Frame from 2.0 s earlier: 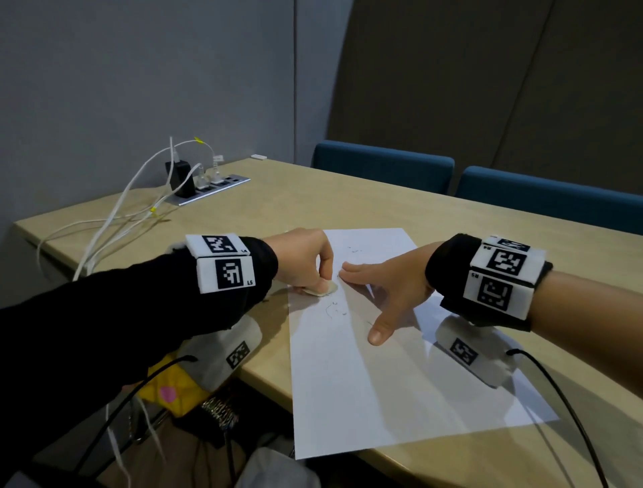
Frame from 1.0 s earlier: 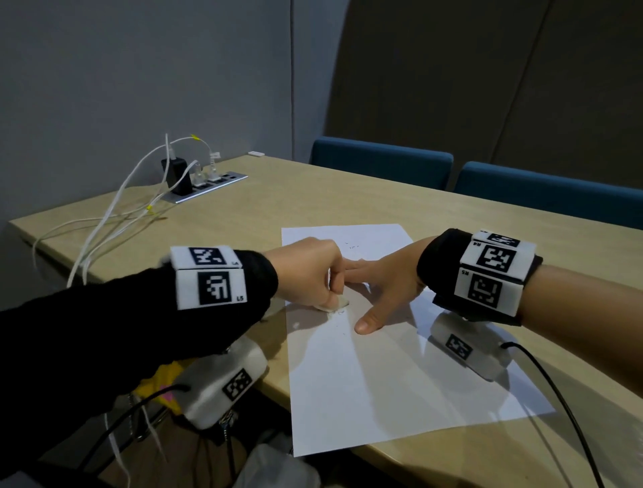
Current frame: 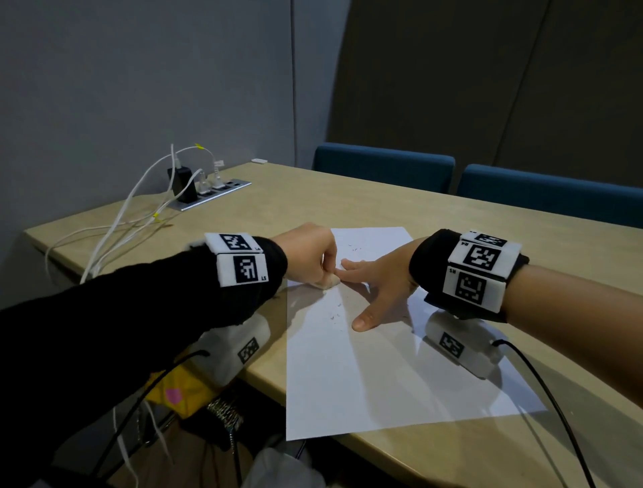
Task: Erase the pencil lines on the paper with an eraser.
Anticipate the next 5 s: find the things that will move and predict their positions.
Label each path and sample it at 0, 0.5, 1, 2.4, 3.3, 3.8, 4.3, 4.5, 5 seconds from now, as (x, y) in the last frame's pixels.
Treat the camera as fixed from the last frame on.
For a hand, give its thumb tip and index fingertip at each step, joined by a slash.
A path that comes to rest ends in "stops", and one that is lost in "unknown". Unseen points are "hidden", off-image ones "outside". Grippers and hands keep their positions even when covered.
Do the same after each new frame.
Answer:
small white eraser: (330, 283) (330, 307) (329, 294) (319, 268) (329, 322) (339, 291) (339, 271) (349, 267) (361, 296)
left hand: (338, 280)/(330, 280) (334, 301)/(329, 296) (335, 291)/(330, 287) (327, 262)/(317, 266) (333, 316)/(330, 311) (343, 286)/(342, 284) (342, 273)/(336, 264) (347, 272)/(343, 258) (350, 332)/(347, 277)
right hand: (351, 325)/(336, 265) (349, 324)/(335, 266) (351, 322)/(336, 264) (380, 330)/(342, 264) (382, 331)/(345, 262) (380, 330)/(343, 262) (384, 291)/(353, 245) (360, 270)/(358, 273) (370, 295)/(366, 295)

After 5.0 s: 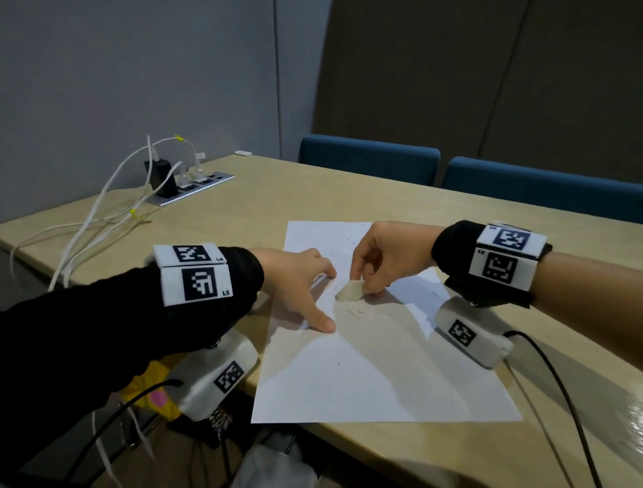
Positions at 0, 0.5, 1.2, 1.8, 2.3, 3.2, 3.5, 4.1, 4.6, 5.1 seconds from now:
small white eraser: (351, 292) (354, 313) (352, 297) (380, 306) (362, 270) (376, 281) (380, 297) (395, 312) (394, 259) (393, 287)
left hand: (340, 329)/(336, 273) (344, 336)/(334, 272) (344, 335)/(336, 267) (343, 334)/(334, 270) (347, 322)/(339, 262) (348, 320)/(347, 263) (366, 332)/(363, 264) (367, 332)/(362, 263) (371, 326)/(353, 266) (377, 317)/(353, 271)
right hand: (360, 291)/(356, 291) (354, 311)/(344, 313) (356, 295)/(349, 298) (384, 301)/(378, 304) (362, 269)/(361, 268) (378, 280)/(377, 282) (381, 295)/(376, 297) (398, 304)/(390, 305) (397, 257)/(392, 253) (394, 283)/(391, 286)

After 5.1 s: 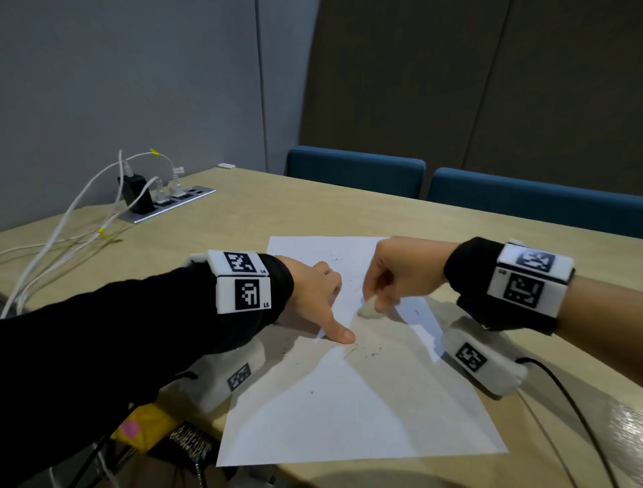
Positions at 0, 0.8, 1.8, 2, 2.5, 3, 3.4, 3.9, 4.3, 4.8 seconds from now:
small white eraser: (371, 309) (365, 298) (384, 307) (383, 311) (385, 336) (374, 272) (355, 270) (351, 271) (364, 269) (369, 275)
white sheet of paper: (344, 333) (341, 334) (340, 333) (340, 333) (340, 332) (341, 333) (345, 343) (347, 342) (341, 345) (343, 347)
left hand: (354, 341)/(332, 291) (353, 340)/(331, 288) (361, 346)/(350, 275) (361, 345)/(350, 274) (361, 347)/(348, 275) (349, 331)/(339, 280) (338, 321)/(320, 275) (340, 319)/(327, 266) (337, 324)/(323, 274) (357, 322)/(341, 269)
right hand: (372, 304)/(368, 308) (366, 298)/(362, 297) (389, 305)/(380, 305) (383, 309)/(385, 312) (387, 326)/(390, 333) (375, 270)/(370, 268) (357, 267)/(353, 268) (350, 267)/(348, 265) (363, 267)/(358, 266) (370, 269)/(362, 267)

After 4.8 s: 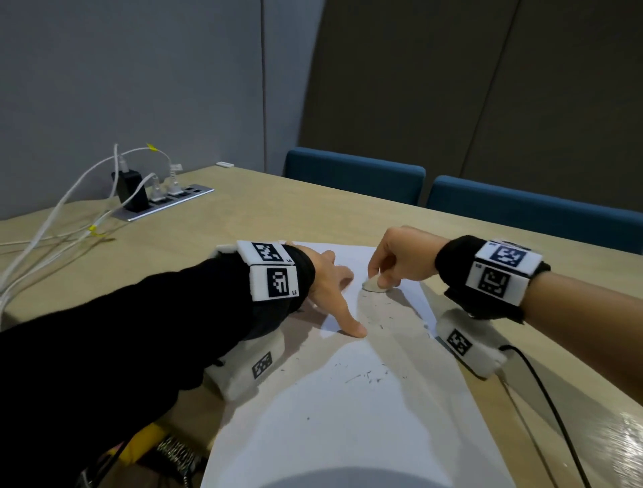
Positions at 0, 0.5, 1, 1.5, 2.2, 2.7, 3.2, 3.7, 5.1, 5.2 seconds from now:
small white eraser: (375, 285) (383, 286) (387, 293) (377, 315) (362, 321) (372, 326) (366, 303) (348, 297) (399, 365) (396, 345)
white sheet of paper: (347, 360) (344, 361) (342, 361) (343, 362) (353, 360) (354, 360) (353, 359) (355, 359) (344, 346) (343, 344)
left hand: (364, 335)/(345, 277) (365, 331)/(353, 270) (366, 333)/(353, 271) (364, 332)/(351, 272) (330, 336)/(322, 267) (331, 334)/(322, 269) (329, 323)/(308, 285) (332, 319)/(302, 289) (348, 359)/(349, 289) (347, 358)/(349, 287)
right hand: (376, 279)/(367, 277) (386, 281)/(377, 281) (392, 290)/(384, 289) (383, 311)/(373, 308) (366, 316)/(350, 318) (374, 323)/(363, 323) (372, 299)/(359, 296) (354, 288)/(339, 291) (402, 357)/(387, 357) (402, 339)/(388, 339)

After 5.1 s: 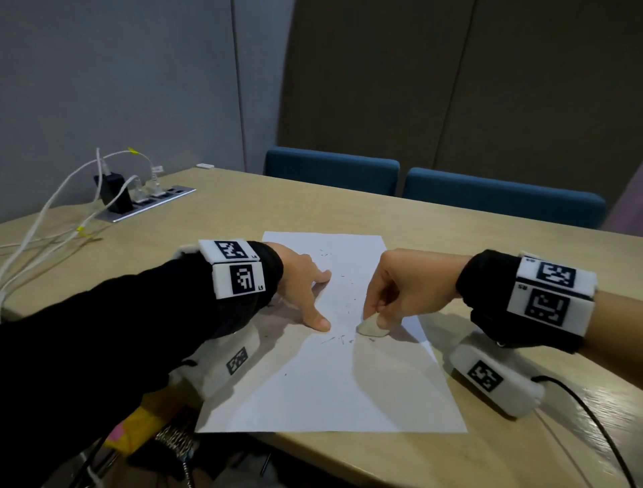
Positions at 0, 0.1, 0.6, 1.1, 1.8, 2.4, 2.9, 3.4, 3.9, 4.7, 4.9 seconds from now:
small white eraser: (372, 327) (369, 312) (373, 325) (371, 298) (331, 323) (329, 283) (327, 275) (339, 279) (329, 281) (292, 284) (300, 305)
left hand: (328, 328)/(328, 270) (328, 327)/(328, 268) (325, 328)/(315, 280) (332, 315)/(324, 269) (298, 342)/(311, 270) (304, 334)/(309, 268) (304, 330)/(307, 265) (302, 331)/(304, 264) (291, 324)/(290, 271) (282, 332)/(280, 267) (283, 330)/(275, 275)
right hand: (374, 320)/(362, 321) (374, 306)/(363, 307) (378, 320)/(364, 317) (377, 292)/(366, 292) (332, 312)/(320, 316) (330, 276)/(322, 276) (326, 269)/(323, 269) (341, 273)/(333, 273) (329, 275)/(321, 276) (292, 275)/(286, 275) (304, 291)/(291, 300)

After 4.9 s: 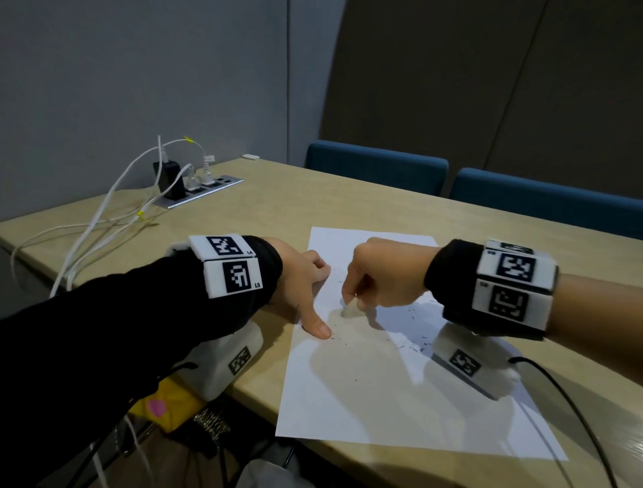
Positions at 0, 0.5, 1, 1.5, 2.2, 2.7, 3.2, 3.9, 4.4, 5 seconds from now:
small white eraser: (352, 309) (355, 310) (335, 279) (335, 283) (356, 336) (365, 347) (371, 325) (415, 351) (422, 302) (422, 331)
left hand: (333, 334)/(324, 274) (331, 330)/(326, 266) (321, 320)/(320, 259) (320, 321)/(313, 266) (317, 320)/(304, 281) (315, 322)/(307, 285) (351, 363)/(356, 291) (348, 370)/(364, 280) (374, 354)/(356, 288) (392, 361)/(396, 285)
right hand: (357, 295)/(342, 302) (360, 303)/(350, 312) (337, 270)/(331, 271) (336, 278)/(328, 279) (361, 325)/(343, 333) (370, 335)/(349, 344) (372, 314)/(355, 317) (413, 332)/(395, 343) (426, 296)/(411, 294) (426, 321)/(410, 319)

